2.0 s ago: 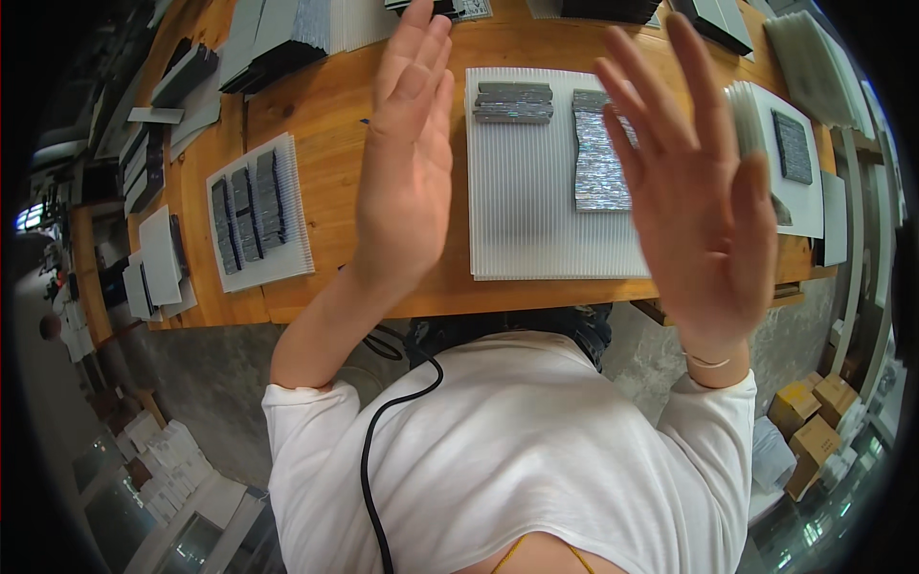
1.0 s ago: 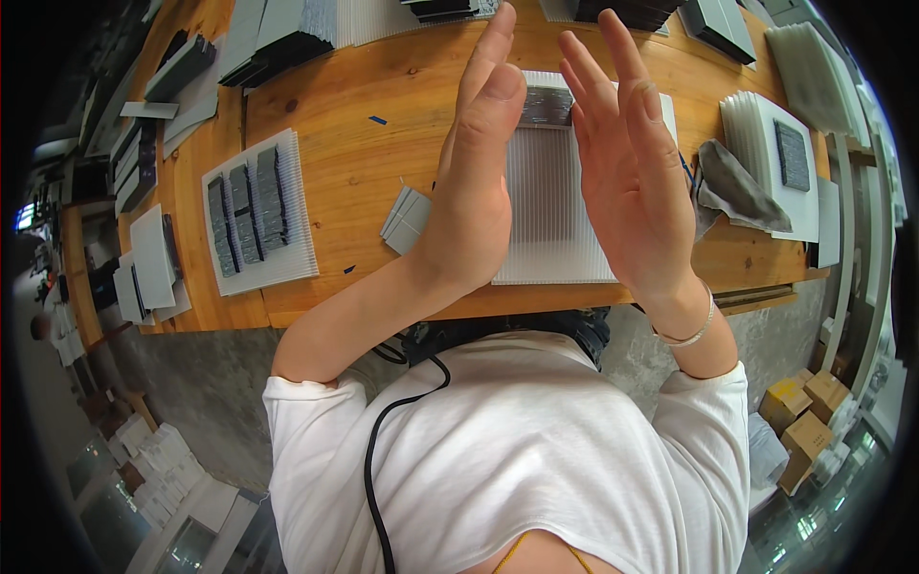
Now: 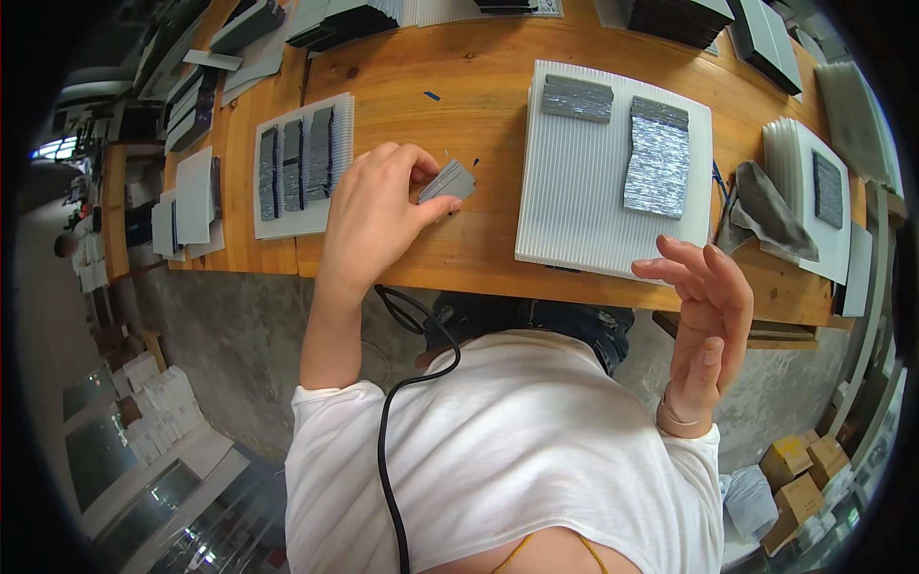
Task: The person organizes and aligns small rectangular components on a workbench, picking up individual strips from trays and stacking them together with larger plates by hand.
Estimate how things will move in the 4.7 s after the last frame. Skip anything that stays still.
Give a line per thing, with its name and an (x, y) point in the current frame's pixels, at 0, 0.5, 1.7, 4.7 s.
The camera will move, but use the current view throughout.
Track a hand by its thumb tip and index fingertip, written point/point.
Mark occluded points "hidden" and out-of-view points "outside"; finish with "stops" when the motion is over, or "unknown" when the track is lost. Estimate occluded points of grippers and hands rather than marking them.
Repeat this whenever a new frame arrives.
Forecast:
small stack of gray scored plates: (447, 187) (450, 186) (402, 233) (405, 242)
left hand: (448, 199)/(425, 173) (448, 202)/(430, 173) (413, 227)/(399, 210) (396, 236)/(392, 227)
right hand: (717, 362)/(704, 249) (725, 368)/(720, 288) (753, 561)/outside (503, 243)/(497, 225)

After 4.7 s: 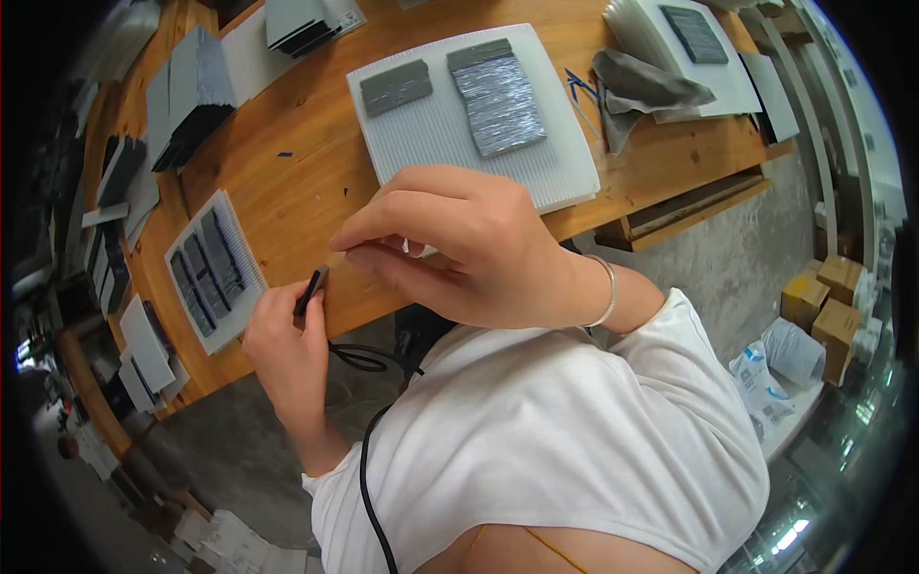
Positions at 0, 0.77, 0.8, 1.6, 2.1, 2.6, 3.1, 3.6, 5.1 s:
small stack of gray scored plates: (309, 294) (339, 259) (339, 257) (372, 201) (381, 173) (385, 166) (308, 172) (319, 172) (342, 174)
narrow gray strip: hidden hidden hidden hidden hidden hidden (402, 129) (397, 110) (388, 108)
left hand: (313, 292)/(305, 287) (366, 273)/(345, 251) (370, 270)/(348, 248) (394, 238)/(368, 190) (402, 216)/(378, 166) (404, 207)/(380, 157) (329, 192)/(315, 149) (339, 195)/(324, 156) (368, 207)/(338, 170)
right hand: (374, 251)/(353, 239) (393, 277)/(377, 243) (396, 275)/(381, 240) (419, 223)/(406, 194) (425, 196)/(412, 174) (426, 188)/(413, 167) (454, 132)/(437, 103) (438, 94)/(433, 82) (386, 182)/(372, 164)

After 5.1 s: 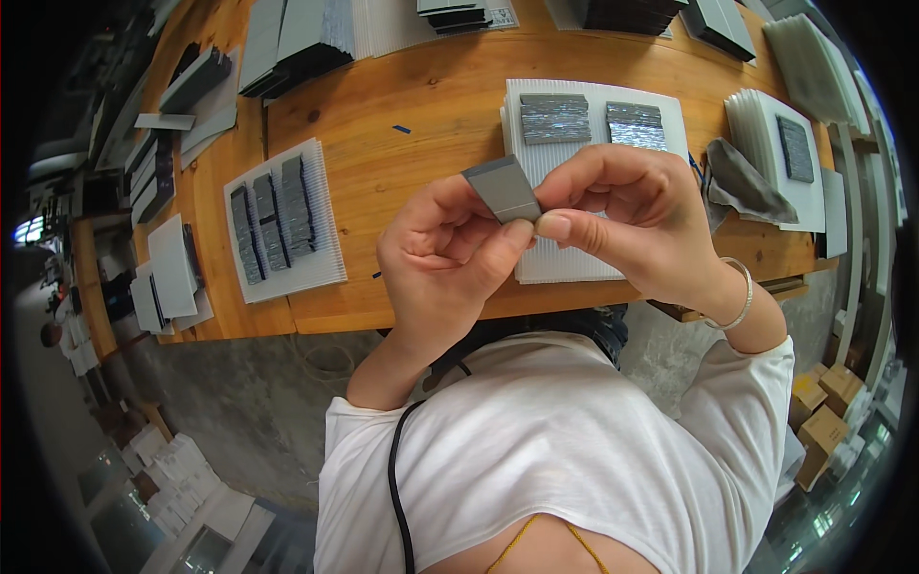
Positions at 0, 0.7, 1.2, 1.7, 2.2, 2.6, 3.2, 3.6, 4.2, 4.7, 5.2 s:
small stack of gray scored plates: (504, 191) (459, 172) (470, 173) (481, 171) (539, 217) (554, 225) (556, 223) (555, 223) (548, 222) (542, 222) (500, 194)
left hand: (516, 232)/(497, 183) (478, 206)/(460, 164) (486, 209)/(472, 169) (494, 204)/(484, 164) (531, 242)/(521, 204) (540, 248)/(536, 213) (540, 245)/(539, 213) (542, 246)/(541, 211) (537, 242)/(536, 210) (530, 241)/(526, 213) (518, 231)/(501, 191)
right hand: (554, 222)/(539, 195) (602, 165)/(598, 152) (592, 141)/(593, 128) (586, 149)/(588, 134) (585, 146)/(591, 132) (580, 150)/(590, 135) (583, 136)/(592, 125) (588, 158)/(593, 146) (578, 161)/(588, 147) (569, 161)/(574, 139) (576, 210)/(582, 165)

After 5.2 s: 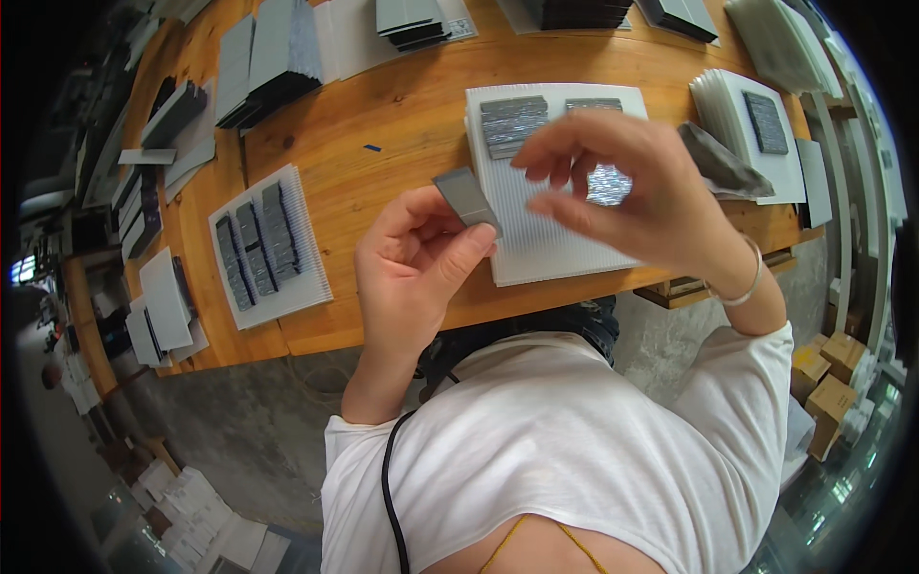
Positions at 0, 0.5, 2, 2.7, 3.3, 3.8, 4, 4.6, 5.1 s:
small stack of gray scored plates: (467, 201) (484, 213) (456, 193) (459, 198) (461, 202) (467, 217) (472, 219) stops
narrow gray strip: hidden hidden (539, 184) (530, 231) hidden hidden hidden hidden hidden
left hand: (487, 235)/(467, 198) (498, 249)/(479, 203) (471, 233)/(444, 171) unknown
right hand: (541, 209)/(542, 164) (530, 247)/(514, 203) (566, 213)/(552, 186) (569, 220)/(562, 204) (506, 253)/(495, 191) (511, 244)/(495, 215) (514, 246)/(498, 220) (522, 238)/(502, 210) (522, 243)/(502, 218)

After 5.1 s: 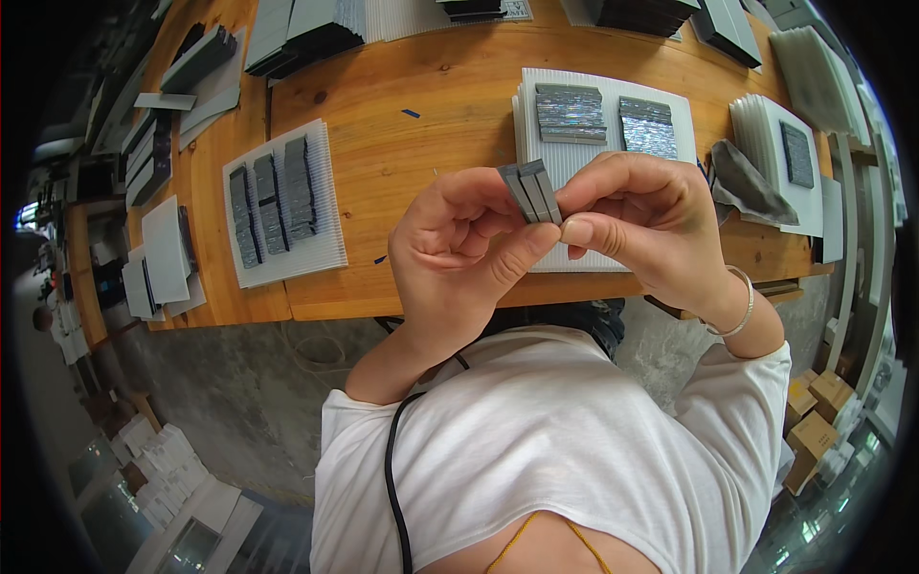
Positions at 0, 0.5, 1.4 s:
small stack of gray scored plates: (531, 194) (532, 193) (528, 175)
right hand: (575, 229)/(556, 200) (577, 229)/(553, 201) (577, 210)/(558, 174)

